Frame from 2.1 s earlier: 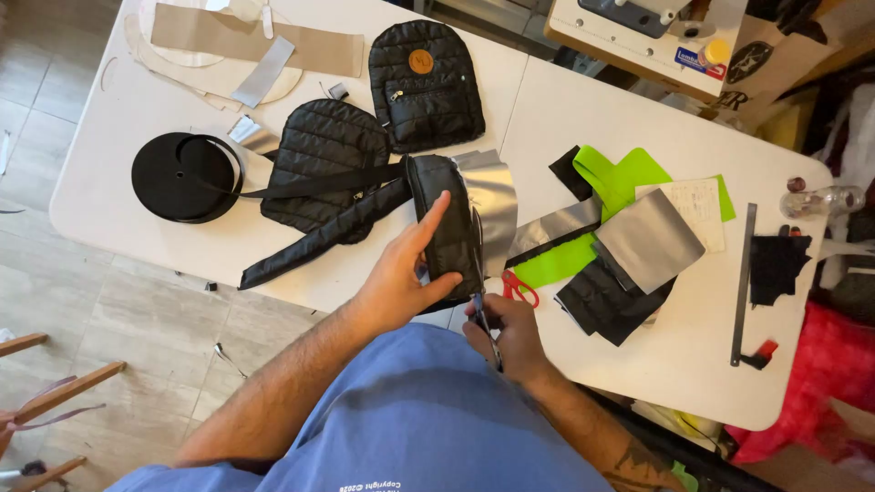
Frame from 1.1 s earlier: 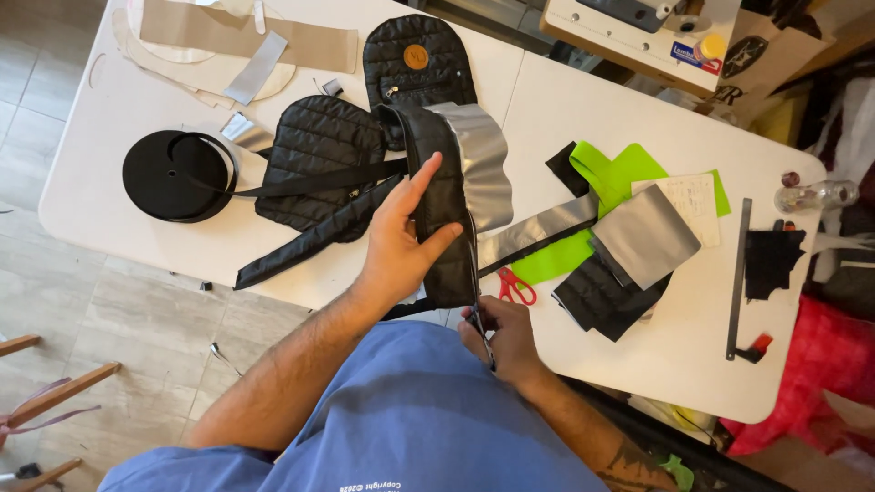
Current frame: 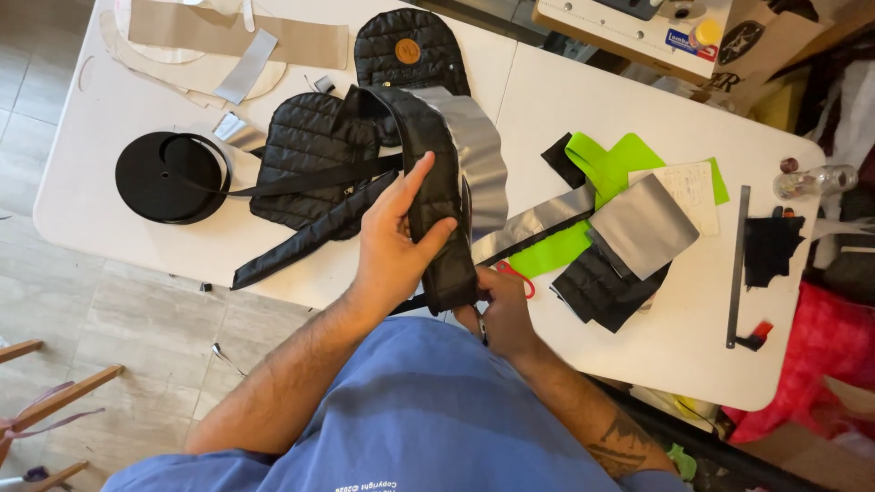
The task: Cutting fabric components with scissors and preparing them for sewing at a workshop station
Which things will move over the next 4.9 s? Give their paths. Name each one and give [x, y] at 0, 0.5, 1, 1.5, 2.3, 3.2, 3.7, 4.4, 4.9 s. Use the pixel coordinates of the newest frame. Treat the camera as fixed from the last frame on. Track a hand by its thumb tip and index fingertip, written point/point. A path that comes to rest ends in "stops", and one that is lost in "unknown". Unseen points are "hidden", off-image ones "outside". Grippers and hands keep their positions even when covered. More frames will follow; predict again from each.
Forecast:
black quilted strap: [437, 205] [435, 215] [451, 190] [457, 200] [465, 209] [465, 205] [465, 209] [465, 217] [476, 229]
large metal scissors with black handles: [479, 314] [474, 313] [484, 307] [489, 276] [493, 275] [489, 263] [488, 256] [483, 266] [499, 246]
silver and black fabric offcut: [479, 161] [471, 157] [510, 125] [511, 139] [521, 133] [524, 133] [530, 123] [531, 126] [544, 143]
left hand: [447, 222]/[426, 157] [444, 225]/[422, 164] [456, 195]/[426, 118] [470, 212]/[440, 144] [474, 233]/[447, 166] [478, 198]/[446, 117] [480, 219]/[451, 140] [475, 178]/[446, 98] [488, 199]/[478, 134]
right hand: [445, 301]/[465, 309] [437, 314]/[462, 323] [457, 306]/[465, 312] [450, 297]/[476, 303] [454, 284]/[470, 287] [448, 288]/[477, 292] [459, 280]/[474, 285] [452, 283]/[467, 299] [470, 267]/[485, 279]

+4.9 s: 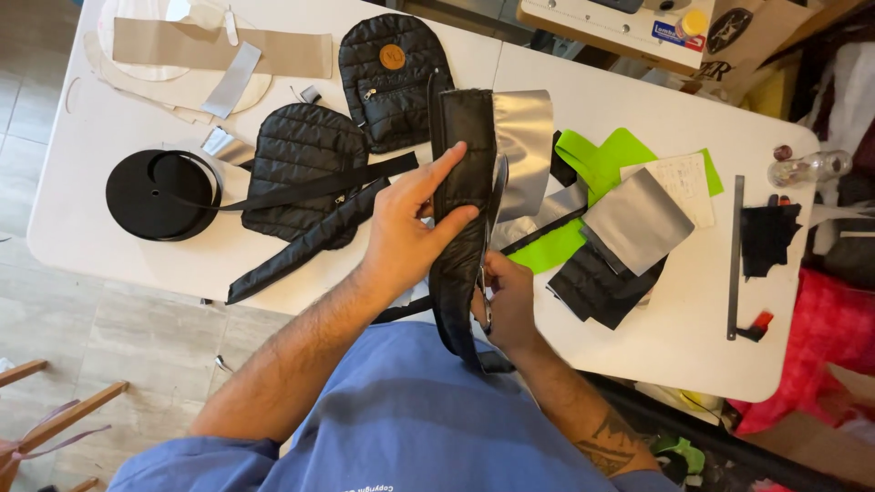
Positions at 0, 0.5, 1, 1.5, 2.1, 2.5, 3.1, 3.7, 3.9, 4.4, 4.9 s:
black quilted strap: [459, 239] [452, 246] [465, 228] [468, 238] [443, 240] [420, 258] [424, 270] [431, 289] [430, 292] [413, 306] [338, 272]
large metal scissors with black handles: [487, 253] [484, 258] [495, 241] [501, 238] [482, 252] [468, 302] [471, 283] [468, 290] [464, 288] [447, 294] [514, 267]
silver and black fabric offcut: [522, 150] [514, 139] [530, 151] [542, 138] [507, 150] [457, 230] [459, 232] [450, 227] [440, 226] [430, 231] [421, 253]
left hand: [471, 208]/[455, 144] [461, 215]/[449, 155] [471, 237]/[468, 185] [470, 256]/[471, 207] [441, 207]/[442, 175] [435, 227]/[422, 245] [439, 251]/[425, 265] [442, 259]/[427, 279] [442, 264]/[419, 287] [428, 278]/[398, 297] [335, 237]/[337, 266]
right hand: [459, 276]/[474, 286] [450, 283]/[466, 292] [458, 273]/[473, 277] [471, 262]/[482, 268] [458, 285]/[464, 283] [463, 343]/[462, 330] [466, 331]/[469, 323] [462, 333]/[464, 323] [459, 328]/[459, 319] [444, 331]/[445, 319] [497, 296]/[516, 286]

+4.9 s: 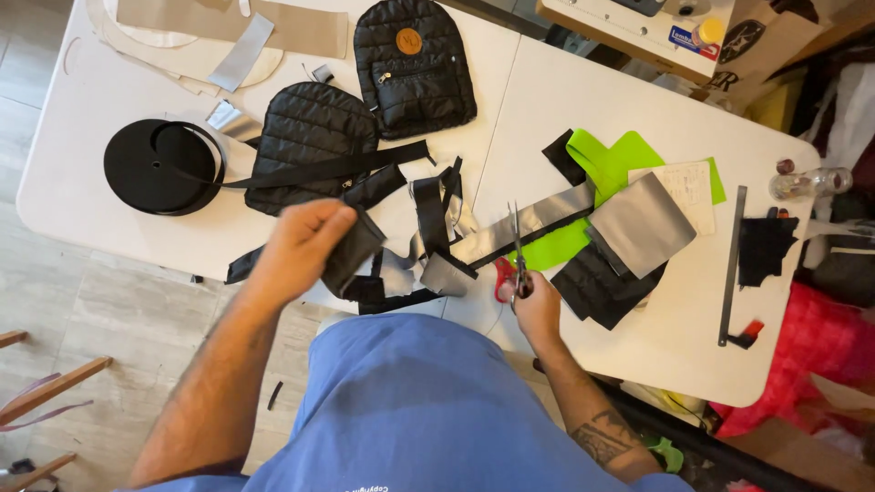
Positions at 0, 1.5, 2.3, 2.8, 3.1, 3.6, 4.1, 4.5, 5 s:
black quilted strap: [353, 253] [191, 322] [267, 268] [393, 233] [463, 251] [474, 256] [463, 252] [488, 266] [483, 260]
black quilted strap: [358, 200] [358, 200] [358, 200] [358, 200] [301, 194] [412, 222] [449, 256] [429, 232] [319, 236]
large metal scissors with black handles: [520, 260] hidden [558, 317] stops
silver and black fabric offcut: [437, 239] [425, 238] [503, 213] [517, 195] stops
left hand: [351, 217]/[352, 247] [71, 340]/[102, 322] [179, 241]/[196, 247] [360, 193]/[376, 193] [352, 229]/[348, 191] [378, 233]/[384, 225] [355, 290]/[357, 266] [311, 206]/[300, 167] [328, 165]/[320, 161]
right hand: [501, 288]/[520, 279] [408, 245]/[423, 188] [518, 206]/[527, 191] [409, 267]/[410, 263] [470, 277]/[471, 278] [466, 283]/[473, 284] [473, 282]/[477, 283] [490, 290]/[489, 287] [486, 292]/[486, 286]

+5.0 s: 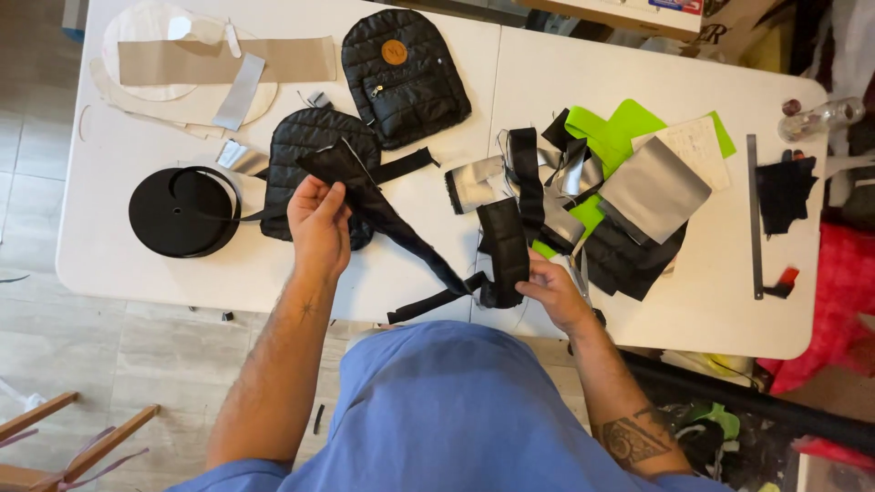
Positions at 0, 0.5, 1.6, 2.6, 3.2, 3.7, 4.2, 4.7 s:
black quilted strap: [503, 250] [488, 246] [457, 236] [459, 263] [468, 265] [441, 280] [451, 284] [444, 290]
black quilted strap: [383, 216] [362, 238] [389, 243] [426, 255] [431, 246] [411, 255] [428, 253] [422, 254]
left hand: [341, 185]/[333, 182] [320, 194]/[367, 244] [428, 238]/[415, 235] [445, 272]/[436, 269] [452, 260]/[449, 230] [419, 272]/[427, 240] [432, 271]/[439, 243] [437, 270]/[433, 244]
right hand: [510, 280]/[510, 275] [494, 277]/[484, 260] [444, 273]/[454, 269] [450, 246]/[463, 242] [479, 231]/[479, 221] [579, 313]/[589, 307] [556, 300]/[568, 283] [570, 322]/[596, 298]

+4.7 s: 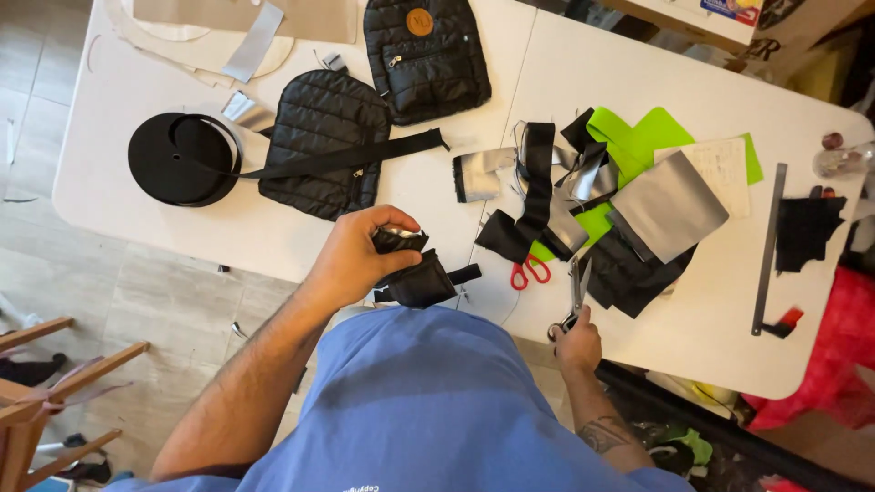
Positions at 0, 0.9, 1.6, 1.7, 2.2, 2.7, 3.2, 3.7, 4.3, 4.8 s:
black quilted strap: [421, 282] [412, 298] [413, 326] [413, 327] [416, 327] [418, 329] [417, 331] stops
black quilted strap: [398, 243] [398, 254] [410, 278] [412, 278] [420, 280] stops
large metal scissors with black handles: [576, 303] [570, 324] [464, 303] [462, 301] [478, 311] stops
left hand: [417, 260]/[417, 233] [416, 271]/[416, 251] [430, 312]/[446, 213] [428, 311]/[442, 211] [428, 313]/[440, 204] [443, 318]/[440, 191] [430, 319]/[435, 190] [431, 322]/[438, 196] stops
right hand: [556, 328]/[586, 309] [565, 358]/[548, 337] [455, 352]/[468, 305] [453, 350]/[468, 305] [472, 345]/[482, 328] [476, 344]/[486, 311] [483, 343]/[489, 317] stops

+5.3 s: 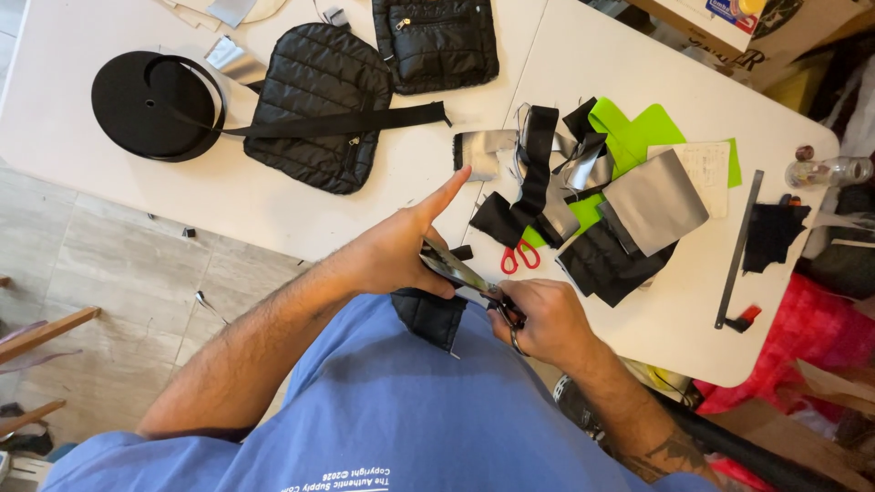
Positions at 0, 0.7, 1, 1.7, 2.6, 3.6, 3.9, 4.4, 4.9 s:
black quilted strap: [432, 314] [433, 314] [432, 290] [339, 217] [266, 337] [207, 297] [249, 340] [198, 369] [219, 334]
black quilted strap: [437, 262] [440, 262] [433, 246] [311, 203] [235, 344] [238, 324] [114, 381] [167, 351] [191, 312]
large metal scissors with black handles: [485, 290] [490, 285] [541, 237] [474, 256] [348, 298] [476, 257] [477, 255] [479, 256] [457, 309]
left hand: [450, 305]/[465, 175] [456, 303]/[472, 176] [445, 270]/[440, 150] [322, 207]/[255, 155] [274, 331]/[227, 306] [167, 319]/[99, 327] [133, 371]/[49, 356] [13, 369]/outside [42, 323]/outside
right hand: [488, 312]/[498, 291] [488, 306]/[502, 287] [521, 267]/[533, 254] [487, 283]/[491, 267] [277, 374]/[271, 316] [495, 282]/[500, 283] [485, 285]/[495, 264] [484, 283]/[491, 263] [476, 340]/[459, 329]

